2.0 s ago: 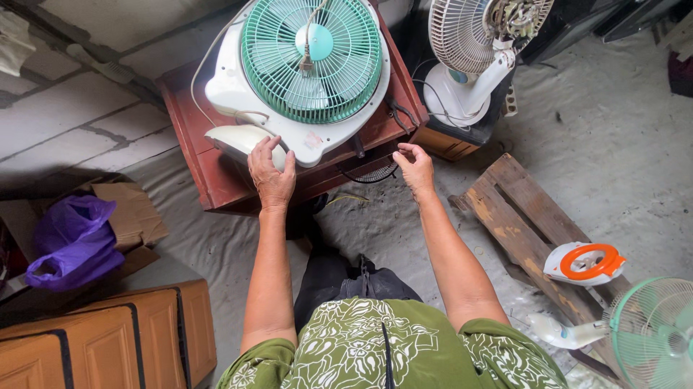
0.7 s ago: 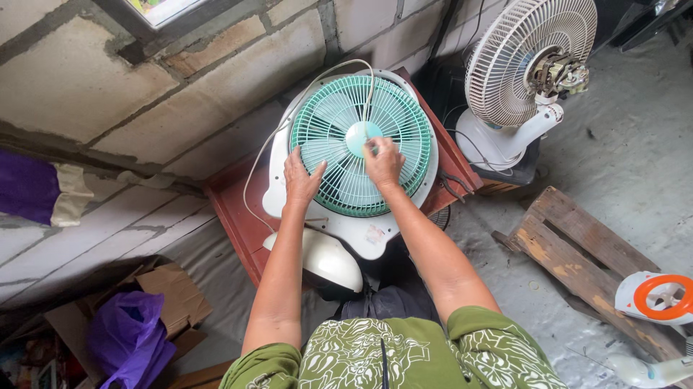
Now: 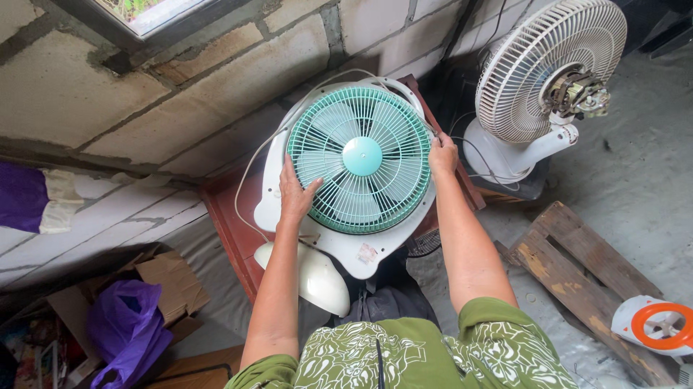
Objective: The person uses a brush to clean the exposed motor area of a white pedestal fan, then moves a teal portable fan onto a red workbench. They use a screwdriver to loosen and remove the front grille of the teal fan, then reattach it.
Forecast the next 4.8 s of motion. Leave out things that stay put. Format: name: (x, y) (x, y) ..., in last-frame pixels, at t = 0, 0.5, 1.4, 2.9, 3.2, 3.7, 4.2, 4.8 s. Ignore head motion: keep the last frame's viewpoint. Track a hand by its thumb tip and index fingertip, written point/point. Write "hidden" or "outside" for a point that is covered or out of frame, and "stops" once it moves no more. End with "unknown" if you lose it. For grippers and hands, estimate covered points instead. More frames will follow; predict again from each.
teal and white portable fan: (353, 169) (353, 169) (353, 169) (348, 166) (354, 165) (354, 159) (352, 163) (339, 140)
white power cord with plug: (435, 134) hidden hidden hidden hidden hidden hidden (438, 72)
left hand: (322, 181)/(285, 154) (329, 185)/(298, 161) (389, 233)/(370, 217) (299, 165)/(260, 153) (312, 151)/(266, 139) (307, 135)/(266, 130) (301, 139)/(265, 133) (267, 132)/(229, 113)
right hand: (434, 136)/(441, 131) (458, 182)/(463, 177) (465, 218)/(468, 209) (413, 165)/(434, 166) (428, 151)/(434, 146) (435, 140)/(426, 140) (439, 150)/(430, 152) (441, 129)/(439, 119)

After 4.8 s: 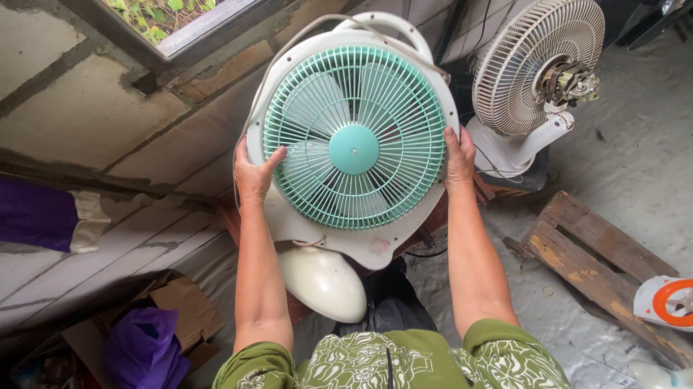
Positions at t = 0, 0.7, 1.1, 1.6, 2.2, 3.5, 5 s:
teal and white portable fan: (352, 149) (339, 151) (327, 169) (313, 186) (299, 190) (274, 219) (290, 245)
white power cord with plug: (442, 73) (442, 73) (442, 73) (442, 73) (442, 73) (442, 73) (386, 267)
left hand: (284, 148)/(245, 134) (265, 188)/(222, 155) (256, 212)/(212, 176) (243, 222)/(227, 203) (232, 233)/(225, 221) (217, 277)/(180, 269) (191, 272)/(197, 264)
right hand: (450, 128)/(444, 119) (462, 145)/(474, 101) (458, 154)/(471, 117) (435, 166)/(453, 140) (410, 204)/(430, 174) (367, 196)/(388, 162) (326, 342)/(349, 295)

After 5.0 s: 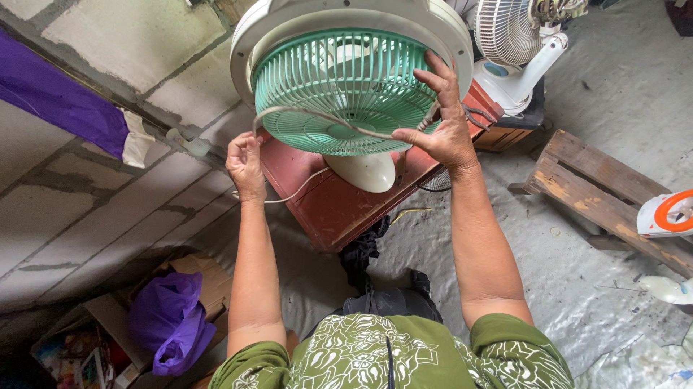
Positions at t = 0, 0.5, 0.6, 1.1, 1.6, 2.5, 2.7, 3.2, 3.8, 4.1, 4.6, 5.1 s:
teal and white portable fan: (349, 84) (347, 88) (349, 89) (353, 90) (354, 88) (358, 88) (354, 86) (346, 90) (346, 94) (341, 91) (333, 88) (333, 88)
white power cord with plug: (424, 121) (343, 202) (333, 190) (319, 174) stops
left hand: (252, 140)/(254, 140) (258, 166)/(255, 175) (245, 162)/(244, 174) (271, 162)/(226, 151) (275, 161)/(250, 136) (269, 127)/(249, 106) (277, 118)/(251, 96) (275, 109)/(251, 92) (273, 112)/(252, 99) (269, 129)/(244, 117) (312, 154)/(293, 141) (404, 172)/(384, 166)
right hand: (392, 139)/(416, 74) (400, 108)/(419, 72) (401, 108)/(420, 73) (409, 111)/(442, 77) (413, 110)/(455, 80) (417, 108)/(459, 80) (416, 109)/(460, 81) (411, 115)/(446, 91) (412, 125)/(449, 99) (418, 144)/(448, 121) (482, 146)/(492, 132) (519, 143)/(524, 130)

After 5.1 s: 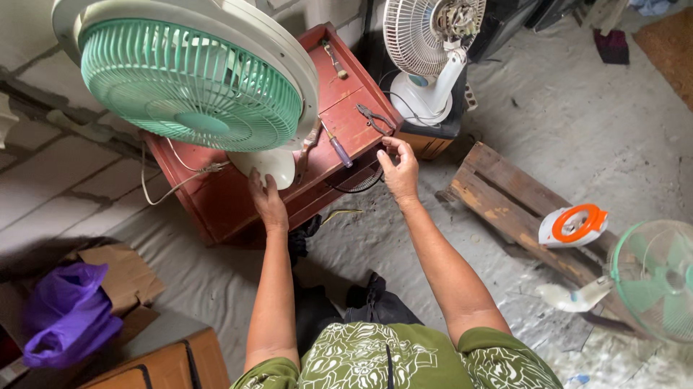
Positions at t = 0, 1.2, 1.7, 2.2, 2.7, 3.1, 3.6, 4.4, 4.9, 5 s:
purple-handled screwdriver: (336, 145) (340, 147) (339, 153) (336, 149) (298, 150) (263, 170) (231, 180) (215, 182) (213, 192) (214, 190)
left hand: (268, 176)/(254, 168) (309, 172)/(305, 164) (319, 172)/(314, 162) (329, 160)/(323, 147) (296, 152)/(295, 139) (259, 169)/(262, 150) (163, 142)/(136, 121) (172, 100)/(89, 2) (182, 107)/(110, 1) (190, 106)/(120, 7)
right hand: (380, 153)/(385, 140) (345, 166)/(349, 155) (349, 174)/(349, 165) (354, 183)/(353, 169) (311, 189)/(316, 166) (266, 200)/(280, 177) (241, 204)/(258, 184) (228, 201)/(243, 187) (223, 207)/(238, 198) (223, 206)/(237, 197)

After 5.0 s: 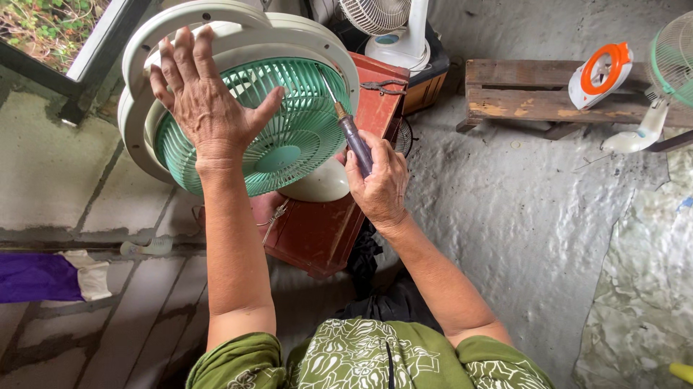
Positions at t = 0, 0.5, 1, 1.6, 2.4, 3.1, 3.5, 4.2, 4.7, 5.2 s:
purple-handled screwdriver: (348, 128) (346, 129) (344, 131) (341, 123) (335, 122) (334, 125) (331, 123) stops
left hand: (281, 90)/(207, 30) (271, 93)/(202, 35) (270, 93)/(200, 34) (268, 94)/(197, 35) (266, 93)/(201, 31) (266, 94)/(200, 33) (264, 92)/(199, 33) stops
right hand: (350, 153)/(361, 132) (346, 154)/(357, 132) (345, 154)/(354, 131) (346, 151)/(353, 129) (340, 153)/(340, 131) (347, 135)/(333, 142) (334, 142)/(332, 145) (331, 136)/(331, 139) (340, 133)/(338, 123) (334, 130)/(327, 138)

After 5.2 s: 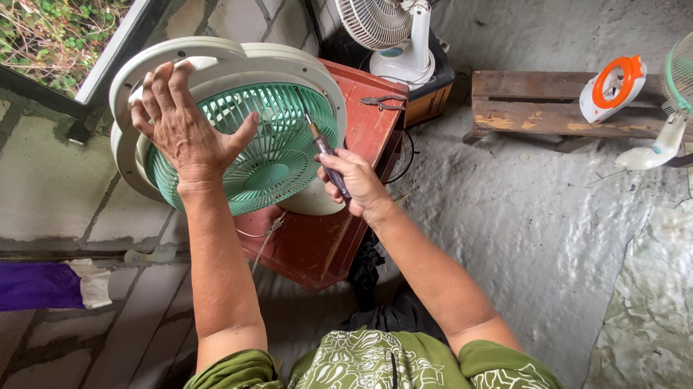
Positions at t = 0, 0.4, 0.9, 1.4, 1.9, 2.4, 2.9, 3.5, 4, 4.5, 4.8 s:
teal and white portable fan: (236, 132) (237, 136) (234, 138) (231, 140) (226, 141) (227, 144) (224, 142) (221, 145) (221, 145) (223, 141) (227, 142)
left hand: (252, 118)/(190, 64) (256, 119)/(193, 70) (252, 119)/(188, 69) (252, 120)/(185, 70) (251, 119)/(183, 69) (251, 119)/(182, 72) (245, 120)/(177, 70) stops
right hand: (325, 154)/(319, 161) (319, 161)/(330, 151) (322, 161)/(315, 145) (321, 161)/(329, 134) (332, 153)/(324, 155) (319, 163)/(329, 152) (326, 151)/(322, 153) (315, 161)/(324, 149) (319, 151)/(319, 152) (305, 166)/(317, 150) (321, 151)/(309, 153)

